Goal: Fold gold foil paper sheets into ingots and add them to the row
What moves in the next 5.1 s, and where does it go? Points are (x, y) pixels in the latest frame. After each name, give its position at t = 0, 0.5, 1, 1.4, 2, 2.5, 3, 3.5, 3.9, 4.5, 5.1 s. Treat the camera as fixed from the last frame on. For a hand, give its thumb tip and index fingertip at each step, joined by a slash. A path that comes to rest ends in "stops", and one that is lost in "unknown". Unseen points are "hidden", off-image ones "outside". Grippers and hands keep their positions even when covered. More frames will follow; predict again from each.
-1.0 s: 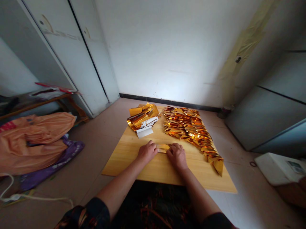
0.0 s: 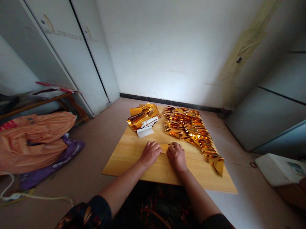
left hand: (160, 151)/(159, 153) (158, 155)/(160, 154) (158, 160)/(161, 152) (157, 162)/(160, 152) (156, 166)/(159, 154) (158, 152)/(158, 154) (156, 152)/(159, 151) (158, 156)/(159, 157) (157, 154)/(158, 156) (155, 153)/(158, 141) (155, 154)/(160, 147)
right hand: (169, 150)/(169, 151) (164, 155)/(162, 153) (163, 160)/(163, 152) (167, 161)/(165, 153) (164, 163)/(163, 153) (167, 153)/(165, 153) (169, 150)/(168, 142) (170, 150)/(168, 142) (170, 150)/(168, 141) (170, 151)/(168, 145) (170, 151)/(165, 148)

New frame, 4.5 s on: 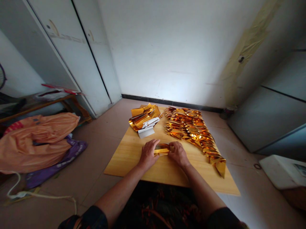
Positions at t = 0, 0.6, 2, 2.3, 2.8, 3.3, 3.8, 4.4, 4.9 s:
gold foil paper sheet: (163, 149) (163, 149) (163, 152) (163, 152) (164, 153) (164, 154) (163, 154) (161, 156) (161, 157)
left hand: (156, 154)/(159, 141) (156, 154)/(161, 147) (159, 157)/(159, 156) (159, 154)/(158, 158) (161, 156)/(163, 155) (161, 156)/(163, 155) (160, 156)/(162, 156) (156, 156)/(158, 158) (157, 156)/(161, 153)
right hand: (171, 152)/(169, 146) (171, 152)/(166, 148) (170, 157)/(166, 156) (170, 148)/(167, 141) (166, 149)/(165, 144) (166, 150)/(165, 145) (166, 149)/(163, 147) (162, 157)/(161, 153) (162, 157)/(161, 153)

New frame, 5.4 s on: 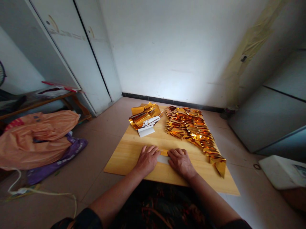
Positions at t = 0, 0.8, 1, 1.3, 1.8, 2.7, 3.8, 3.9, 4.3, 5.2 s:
gold foil paper sheet: (163, 156) (164, 156) (165, 155) (165, 155) (164, 153) (163, 153) (163, 150) stops
left hand: (156, 156)/(162, 152) (162, 161)/(164, 156) (162, 160)/(163, 157) (161, 159)/(161, 159) (160, 161)/(162, 160) (160, 162)/(164, 161) (160, 154)/(162, 156) (161, 155)/(162, 157) (160, 162)/(162, 159) (159, 157)/(160, 159)
right hand: (169, 159)/(167, 153) (168, 161)/(168, 158) (167, 160)/(167, 158) (169, 161)/(167, 159) (167, 156)/(168, 157) (170, 155)/(168, 155) (167, 160)/(163, 160) stops

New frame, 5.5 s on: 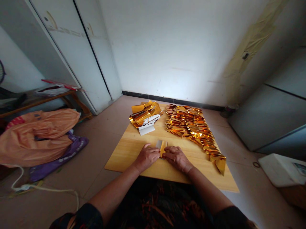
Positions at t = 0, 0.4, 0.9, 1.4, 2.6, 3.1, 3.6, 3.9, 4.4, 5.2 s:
left hand: (159, 155)/(160, 157) (158, 156)/(160, 157) (154, 160)/(160, 159) (154, 160)/(160, 158) (161, 155)/(159, 158) (155, 151)/(157, 152) (157, 154)/(156, 154) (159, 154)/(156, 154) (157, 153)/(157, 154) (157, 158)/(160, 154)
right hand: (165, 157)/(162, 156) (164, 156)/(161, 156) (163, 153)/(163, 155) (164, 152)/(164, 154) (166, 150)/(163, 150) (161, 158)/(162, 160) (163, 156)/(164, 158) (163, 156)/(164, 158) (166, 155)/(164, 154) (166, 151)/(165, 152)

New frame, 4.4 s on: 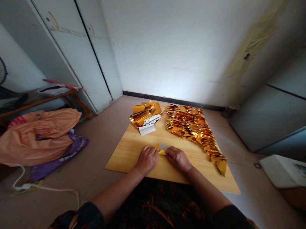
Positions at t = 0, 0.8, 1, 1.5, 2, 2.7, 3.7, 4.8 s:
left hand: (158, 153)/(158, 154) (157, 158)/(160, 155) (157, 158)/(159, 155) (158, 158)/(162, 154) (158, 160)/(162, 154) (158, 160)/(161, 155) (157, 152)/(158, 153) (157, 155)/(158, 153)
right hand: (166, 155)/(164, 155) (166, 151)/(166, 152) (166, 151)/(166, 151) (165, 151)/(166, 152) (169, 150)/(167, 150) (164, 149)/(167, 148) (165, 160)/(161, 154) (161, 155)/(160, 156)

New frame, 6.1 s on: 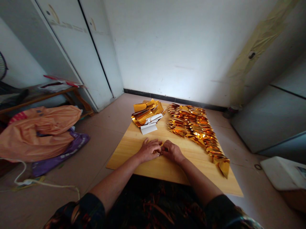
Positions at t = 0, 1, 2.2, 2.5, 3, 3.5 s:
right hand: (162, 152)/(163, 152) (163, 157)/(163, 157) (161, 155)/(162, 157) (162, 155)/(162, 157) (167, 152)/(167, 153) (168, 149)/(168, 152)

